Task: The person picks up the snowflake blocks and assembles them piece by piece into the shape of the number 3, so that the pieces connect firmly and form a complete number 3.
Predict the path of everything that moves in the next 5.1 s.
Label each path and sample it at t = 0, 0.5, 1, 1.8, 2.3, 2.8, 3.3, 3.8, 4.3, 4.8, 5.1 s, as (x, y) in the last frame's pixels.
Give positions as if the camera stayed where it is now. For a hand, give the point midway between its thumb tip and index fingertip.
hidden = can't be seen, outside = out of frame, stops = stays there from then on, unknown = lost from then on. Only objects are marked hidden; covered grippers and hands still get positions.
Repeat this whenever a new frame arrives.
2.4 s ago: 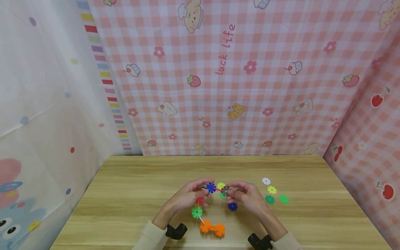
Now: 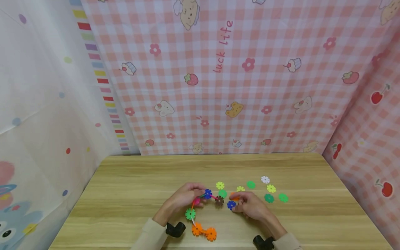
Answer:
brown snowflake block: (219, 201) (221, 206) (222, 204) (225, 204) (227, 204) (227, 206) (229, 209) (229, 210) stops
blue snowflake block: (231, 205) (232, 205) (233, 205) (226, 189) (219, 189) (219, 190) (218, 193) stops
left hand: (205, 189) (206, 193) (207, 193) (210, 191) (213, 191) (214, 191) (215, 193) stops
right hand: (230, 199) (230, 202) (231, 201) (225, 184) (220, 182) (219, 183) stops

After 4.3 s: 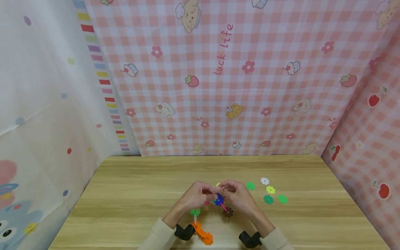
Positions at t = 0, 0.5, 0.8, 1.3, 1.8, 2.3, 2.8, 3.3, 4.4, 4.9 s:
brown snowflake block: (228, 212) (228, 212) (228, 214) (228, 212) (227, 212) (227, 211) (225, 212) (225, 210) (220, 208) (220, 208)
blue snowflake block: (219, 195) (219, 196) (220, 196) (219, 196) (218, 194) (218, 194) (217, 195) (215, 192) (209, 191) (209, 192)
left hand: (215, 194) (215, 194) (215, 196) (216, 195) (215, 194) (214, 194) (214, 194) (212, 193) (208, 187) (209, 188)
right hand: (215, 185) (216, 185) (216, 184) (216, 184) (215, 186) (215, 185) (215, 187) (218, 185) (231, 191) (233, 192)

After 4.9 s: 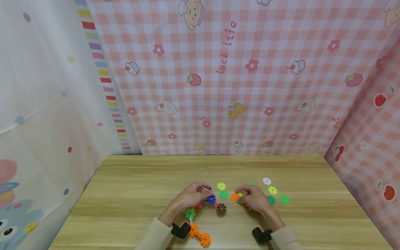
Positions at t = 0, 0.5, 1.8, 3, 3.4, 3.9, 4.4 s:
orange snowflake block: (235, 197) (234, 199) (225, 188) (219, 185) stops
right hand: (234, 192) (233, 195) (226, 182) (218, 178) stops

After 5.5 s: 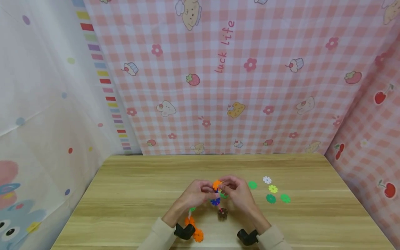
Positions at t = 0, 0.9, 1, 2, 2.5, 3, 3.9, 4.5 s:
blue snowflake block: (216, 194) (212, 191) (212, 190) (209, 189) (209, 189) stops
orange snowflake block: (217, 185) (213, 182) (213, 182) (209, 182) (209, 182) (210, 183) stops
green snowflake block: (223, 194) (223, 194) (223, 194) (224, 194) (225, 194) (221, 182) (218, 181) (217, 178)
left hand: (217, 190) (212, 187) (211, 187) (207, 181) (208, 179) (210, 179) stops
right hand: (218, 181) (223, 182) (224, 184) (223, 192) (224, 188) (221, 178) (220, 175) (218, 173)

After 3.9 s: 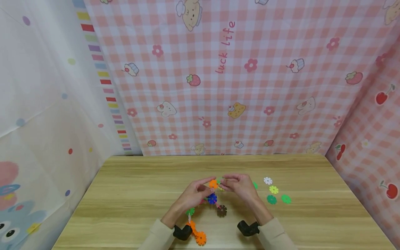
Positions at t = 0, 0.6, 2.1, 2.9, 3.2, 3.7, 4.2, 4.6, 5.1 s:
brown snowflake block: (222, 210) (223, 210) (222, 206) (219, 205) (220, 203) (220, 201) (221, 208) (221, 212) (222, 212)
orange snowflake block: (213, 185) (213, 183) (207, 184) (204, 184) (203, 183) (203, 182) (204, 185) (206, 188) (210, 191)
green snowflake block: (219, 182) (217, 179) (210, 179) (207, 179) (207, 179) (207, 177) (208, 181) (209, 182) (213, 185)
left hand: (213, 181) (213, 180) (208, 178) (204, 182) (206, 183) (207, 182) (208, 181) stops
right hand: (220, 176) (218, 174) (222, 177) (221, 182) (221, 183) (221, 186) (223, 186) (224, 184) (222, 176)

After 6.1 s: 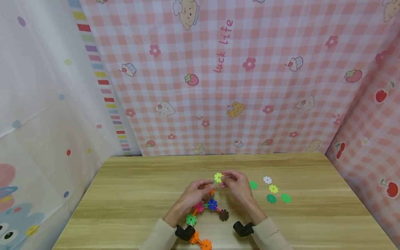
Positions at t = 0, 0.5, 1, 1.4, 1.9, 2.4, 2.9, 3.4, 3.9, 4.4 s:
right hand: (219, 173) (218, 174) (217, 176) (218, 177) (218, 178) (218, 177) (232, 175) (239, 184) (237, 188) (238, 187)

